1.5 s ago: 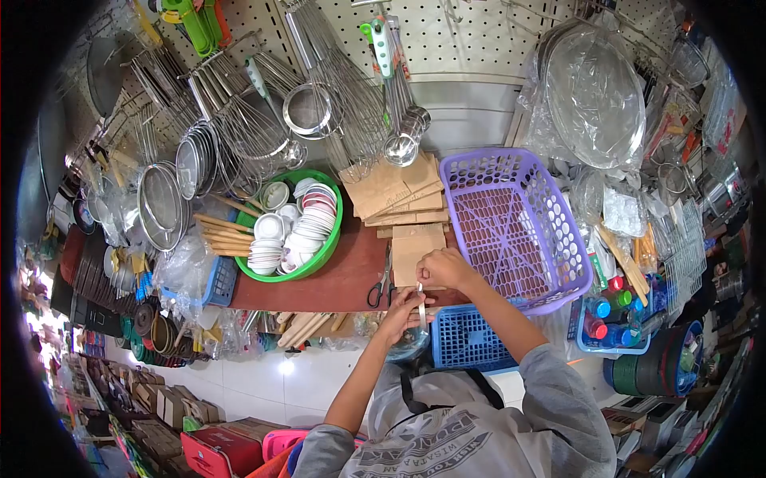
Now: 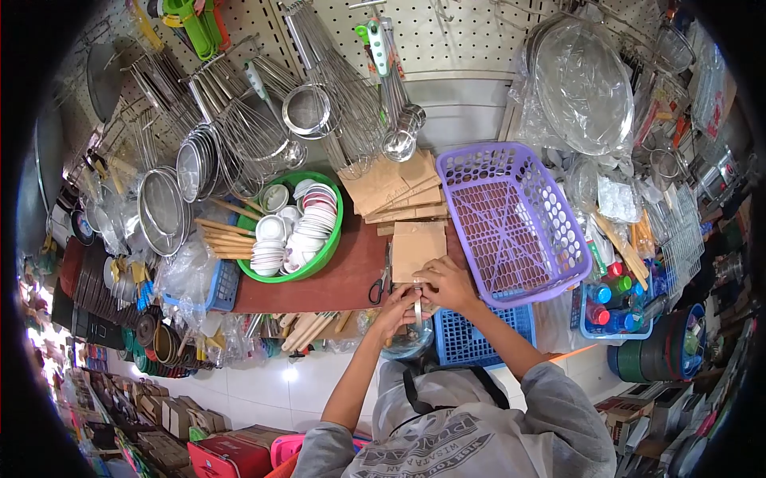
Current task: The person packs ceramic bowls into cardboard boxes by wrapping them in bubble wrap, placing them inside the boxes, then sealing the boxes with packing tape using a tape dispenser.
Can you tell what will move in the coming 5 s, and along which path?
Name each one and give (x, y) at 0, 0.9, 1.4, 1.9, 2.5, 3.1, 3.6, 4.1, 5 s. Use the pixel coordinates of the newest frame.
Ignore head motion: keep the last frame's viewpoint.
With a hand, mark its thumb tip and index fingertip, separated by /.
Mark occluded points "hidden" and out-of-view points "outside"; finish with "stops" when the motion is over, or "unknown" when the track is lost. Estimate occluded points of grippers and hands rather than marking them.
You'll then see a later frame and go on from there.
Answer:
roll of clear tape: (418, 312) (418, 314) (419, 304) (421, 304) (421, 304) (419, 305) (418, 306) (418, 310) (398, 315)
black-handled scissors: (385, 274) (385, 274) (385, 274) (385, 274) (377, 281) (409, 265) (437, 270) (427, 263) (390, 284)
left hand: (418, 292)/(420, 288) (418, 295)/(417, 283) (416, 295)/(412, 287) (383, 297)/(373, 283) (374, 302)/(366, 294) (410, 286)/(404, 279) (411, 288)/(398, 282) (419, 304)/(423, 304) (398, 306)/(406, 306)
right hand: (425, 286)/(417, 277) (428, 283)/(416, 275) (428, 279)/(419, 273) (426, 279)/(416, 273) (429, 281)/(421, 275) (413, 299)/(425, 281) (430, 295)/(429, 270) (430, 280)/(430, 261) (411, 293)/(400, 277)

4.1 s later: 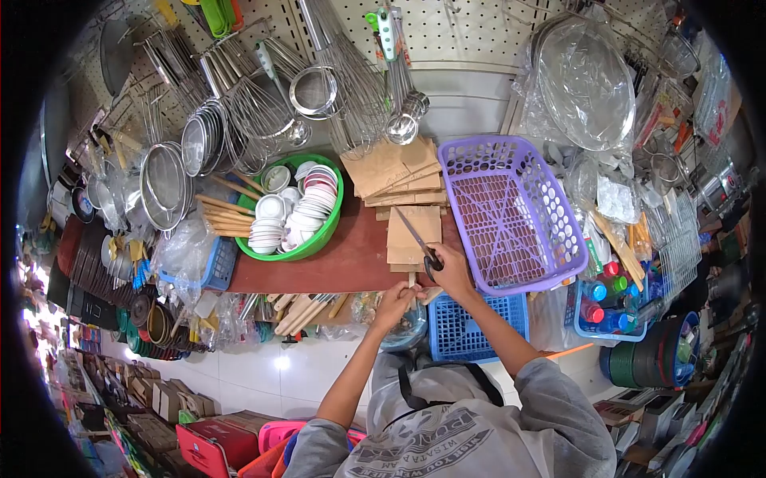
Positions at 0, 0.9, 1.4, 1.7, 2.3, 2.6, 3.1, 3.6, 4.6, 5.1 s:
roll of clear tape: (413, 295) (391, 298) (390, 300) (389, 300) (387, 301) (385, 304) (380, 302) (375, 302) (351, 289) (347, 262)
black-handled scissors: (424, 247) (386, 267) (381, 270) (381, 268) (380, 268) (390, 268) (419, 291) (416, 294) (404, 296) (438, 277)
left hand: (414, 288)/(418, 289) (393, 289)/(401, 290) (393, 289)/(400, 289) (393, 288)/(399, 291) (392, 286)/(398, 291) (391, 291)/(396, 294) (386, 292)/(392, 294) (380, 294)/(389, 295) (360, 289)/(368, 290) (361, 274)/(355, 265)
right hand: (426, 264)/(427, 246) (406, 277)/(396, 259) (405, 274)/(391, 262) (406, 273)/(391, 261) (404, 272)/(391, 260) (404, 282)/(403, 267) (421, 312)/(436, 307) (414, 310)/(429, 312) (406, 312)/(415, 315) (422, 281)/(438, 296)

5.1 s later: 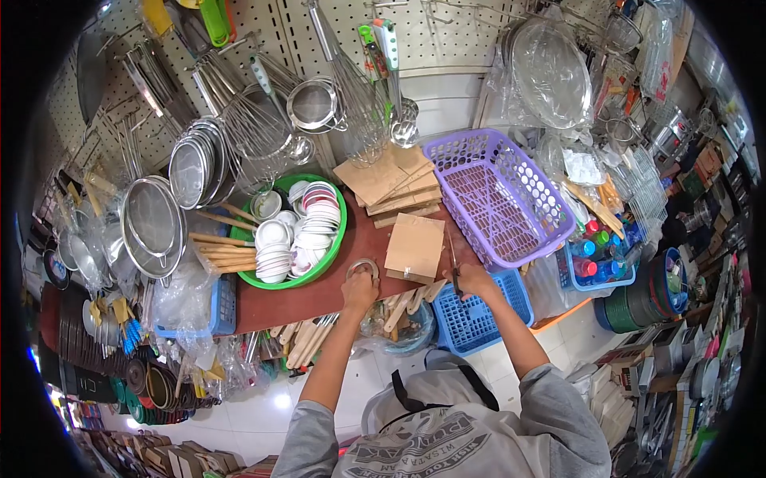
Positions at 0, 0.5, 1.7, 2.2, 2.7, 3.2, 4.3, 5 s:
black-handled scissors: (455, 265) (451, 247) (450, 236) stops
small cardboard box: (414, 247) (414, 247) (416, 262) (417, 276) (419, 269) (419, 251) (414, 237) (408, 240)
left hand: (378, 282)/(368, 275) (386, 270)/(382, 232) (404, 293)/(387, 267) (397, 288)/(375, 260) (399, 281)/(378, 256) (408, 254)/(385, 231) (416, 242)/(388, 220) (402, 248)/(387, 222)
right hand: (442, 272)/(457, 284) (444, 265)/(456, 257) (432, 271)/(432, 236) (458, 252)/(434, 251) (439, 268)/(437, 245) (439, 247)/(436, 224) (433, 232)/(428, 210) (427, 239)/(424, 213)

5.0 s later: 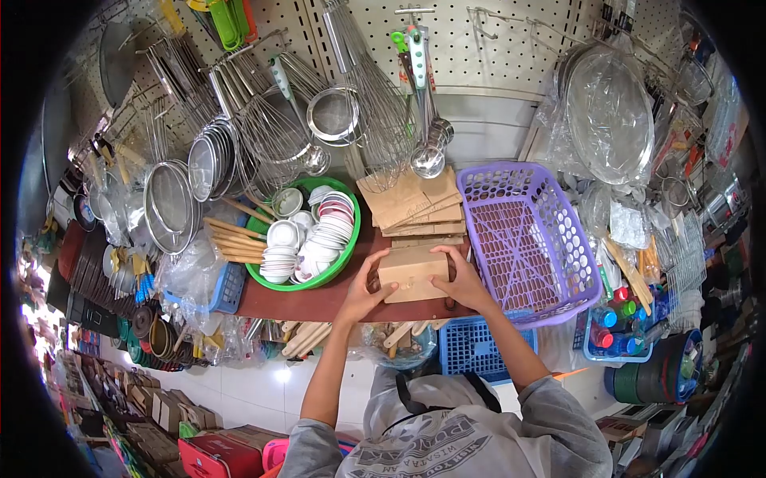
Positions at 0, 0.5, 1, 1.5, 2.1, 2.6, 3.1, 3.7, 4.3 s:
small cardboard box: (413, 275) (414, 272) (415, 267) (417, 269) (410, 262) stops
left hand: (399, 286)/(390, 254) (396, 305)/(401, 279) (394, 288)/(403, 270) (400, 291)/(395, 264) (377, 276)/(368, 256) (292, 282)/(286, 270) (304, 265)/(294, 246) (307, 265)/(299, 251) (299, 277)/(293, 248)
right hand: (430, 280)/(434, 251) (416, 287)/(438, 244) (419, 286)/(435, 253) (423, 288)/(432, 258) (411, 280)/(412, 260) (316, 274)/(307, 260) (312, 254)/(308, 246) (322, 250)/(314, 240) (297, 242)/(294, 230)

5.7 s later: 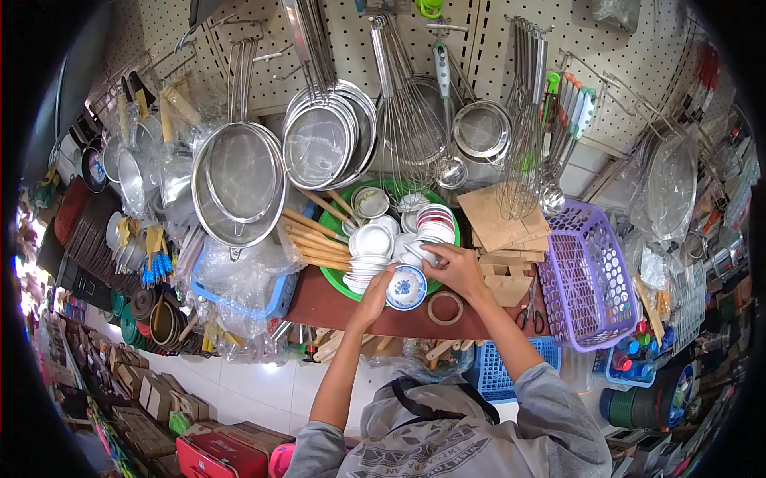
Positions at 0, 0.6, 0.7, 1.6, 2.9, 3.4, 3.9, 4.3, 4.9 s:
small bowl with green pattern: (423, 251) (420, 255) (415, 265) (401, 286) (400, 289) hidden hidden hidden hidden
small bowl with green pattern: hidden hidden hidden (420, 264) (422, 271) (404, 288) (425, 296) (500, 291) (514, 265)
left hand: (389, 268)/(401, 268) (383, 261)/(398, 263) (379, 259)/(397, 261) (389, 271)/(399, 268) (387, 263)/(402, 268) (397, 271)/(405, 268) (424, 285)/(420, 280) (491, 274)/(491, 270) (502, 301)/(501, 284)
right hand: (425, 264)/(424, 247) (443, 251)/(435, 240) (436, 258)/(428, 250) (428, 279)/(418, 257) (439, 258)/(434, 253) (417, 277)/(415, 265) (436, 292)/(435, 280) (508, 287)/(508, 276) (521, 268)/(518, 258)

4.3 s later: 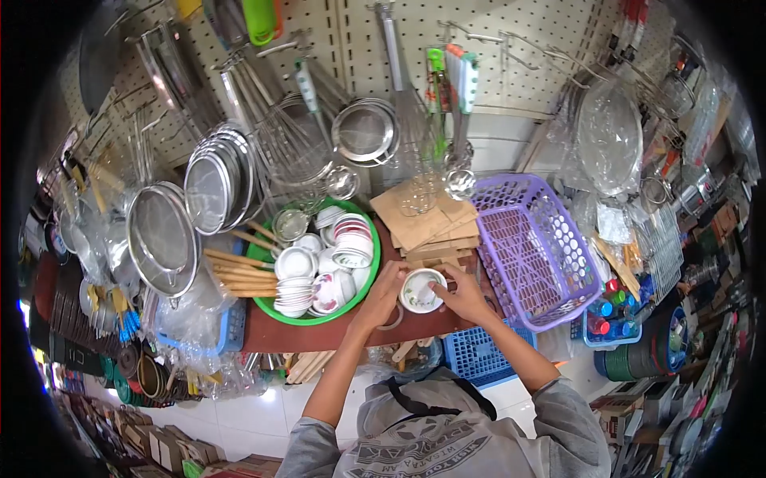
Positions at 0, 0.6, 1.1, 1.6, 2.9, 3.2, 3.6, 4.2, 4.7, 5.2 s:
small cardboard box: (439, 265) (441, 284) (441, 294) stops
small bowl with green pattern: (423, 290) (441, 258) (438, 282) (451, 277) (450, 280) (449, 284) (440, 286) (433, 288) (446, 273) (445, 289)
left hand: (406, 276)/(409, 271) (435, 297)/(432, 279) (438, 312)/(437, 295) (443, 312)/(435, 298) (449, 314)/(411, 268) (443, 318)/(411, 271) (442, 315)/(417, 267) (445, 311)/(426, 273) (441, 308)/(417, 276) (433, 311)/(411, 278)
right hand: (431, 285)/(431, 273) (448, 259)/(445, 249) (444, 276)/(438, 266) (457, 270)/(452, 261) (459, 274)/(460, 266) (458, 277)/(460, 268) (446, 278)/(447, 270) (436, 280)/(435, 277) (456, 266)/(449, 267) (452, 279)/(451, 264)

